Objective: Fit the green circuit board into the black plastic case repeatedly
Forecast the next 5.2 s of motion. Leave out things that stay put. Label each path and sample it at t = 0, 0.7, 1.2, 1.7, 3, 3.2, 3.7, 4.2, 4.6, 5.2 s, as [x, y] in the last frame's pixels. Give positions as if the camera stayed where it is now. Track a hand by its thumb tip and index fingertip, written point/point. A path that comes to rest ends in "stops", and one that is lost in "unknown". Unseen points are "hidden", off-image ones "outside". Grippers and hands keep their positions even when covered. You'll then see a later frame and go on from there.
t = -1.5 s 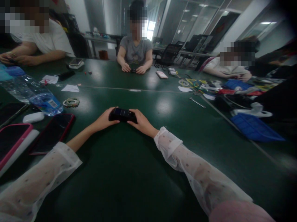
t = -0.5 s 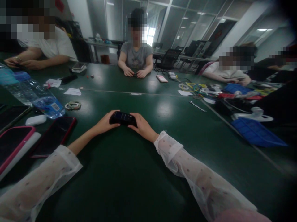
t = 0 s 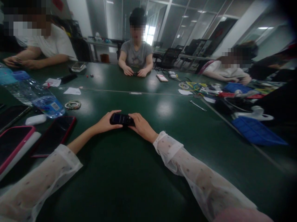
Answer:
black plastic case cover: [123, 119] [123, 120] [123, 118] [124, 117] [129, 112] [139, 105] [138, 110] [138, 112] [138, 111] [128, 113]
left hand: [120, 125]/[121, 111] [116, 114]/[121, 112] [119, 122]/[119, 110] stops
right hand: [130, 126]/[128, 115] [130, 126]/[127, 116] [130, 126]/[129, 114] [130, 125]/[130, 113] [132, 121]/[135, 110] [139, 114]/[146, 105] [140, 116]/[144, 108] [140, 116]/[144, 107] [140, 116]/[143, 108] [133, 120]/[136, 108]

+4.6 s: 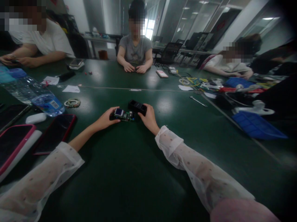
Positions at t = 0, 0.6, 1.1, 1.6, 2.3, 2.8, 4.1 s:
black plastic case cover: [138, 107] [128, 110] [126, 112] [125, 112] [124, 114] [124, 119] [124, 114]
green circuit board in black case base: [123, 115] [122, 117] [123, 117] [123, 117] [123, 118] [123, 121] [123, 117]
left hand: [119, 120]/[120, 107] [119, 120]/[120, 108] [120, 121]/[119, 108] [120, 122]/[119, 108] [121, 122]/[119, 106] [117, 113]/[120, 108] [118, 115]/[119, 108]
right hand: [140, 113]/[143, 104] [133, 117]/[136, 104] [131, 119]/[131, 107] [131, 120]/[131, 107] [130, 123]/[129, 110] [130, 124]/[126, 114] [130, 122]/[128, 110]

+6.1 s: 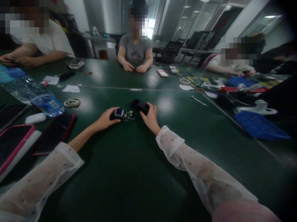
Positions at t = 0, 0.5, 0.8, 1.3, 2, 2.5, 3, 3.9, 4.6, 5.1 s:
black plastic case cover: [140, 107] [140, 107] [140, 107] [141, 106] [128, 108] [125, 113] [123, 114] [123, 115] [125, 113] [134, 104]
right hand: [142, 112]/[147, 102] [142, 112]/[149, 100] [143, 112]/[147, 102] [143, 111]/[147, 103] [133, 116]/[135, 103] [130, 120]/[131, 106] [130, 122]/[129, 108] [130, 122]/[129, 110] [130, 122]/[130, 110] [136, 113]/[142, 102]

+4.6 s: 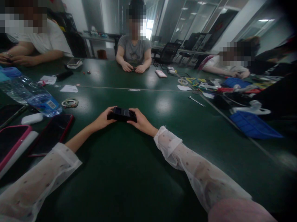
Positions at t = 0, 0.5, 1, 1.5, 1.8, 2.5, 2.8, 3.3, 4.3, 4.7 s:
black plastic case cover: [124, 113] [132, 105] [137, 106] [138, 107] [139, 107] [138, 107] [137, 103] [127, 110] [122, 117] [123, 116]
right hand: [129, 122]/[129, 110] [135, 113]/[140, 102] [139, 112]/[144, 103] [140, 109]/[147, 102] [139, 110]/[146, 103] [139, 111]/[143, 104] [139, 110]/[143, 101] [131, 117]/[132, 105] [128, 124]/[126, 113] [128, 124]/[127, 112]

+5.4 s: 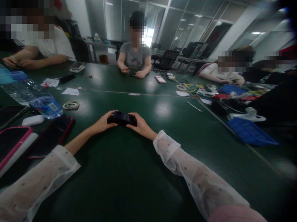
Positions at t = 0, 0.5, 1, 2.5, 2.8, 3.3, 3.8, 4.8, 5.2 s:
black plastic case cover: [124, 118] [125, 117] [124, 118] [136, 111] [136, 112] [136, 112] [128, 112] [122, 120] [122, 121]
right hand: [128, 126]/[129, 114] [129, 125]/[129, 114] [128, 126]/[129, 114] [138, 116]/[142, 108] [139, 117]/[141, 109] [138, 117]/[142, 109] [131, 120]/[135, 109] [128, 127]/[127, 116] [128, 127]/[127, 117]

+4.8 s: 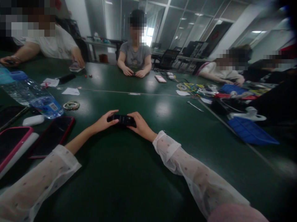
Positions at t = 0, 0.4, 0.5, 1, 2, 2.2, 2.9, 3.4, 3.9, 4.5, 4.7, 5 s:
black plastic case cover: [123, 120] [123, 120] [123, 120] [124, 120] [124, 120] [124, 119] [124, 118] [135, 108] [138, 110] stops
left hand: [118, 121]/[118, 111] [118, 121]/[119, 111] [118, 121]/[119, 112] [118, 122]/[119, 112] [118, 127]/[120, 112] [119, 126]/[120, 112] [118, 125]/[119, 112] stops
right hand: [129, 126]/[127, 116] [129, 126]/[127, 117] [128, 127]/[127, 117] [129, 126]/[128, 117] [129, 124]/[128, 116] [129, 122]/[128, 116] [129, 125]/[128, 113] [136, 116]/[141, 106] [139, 116]/[144, 109] stops

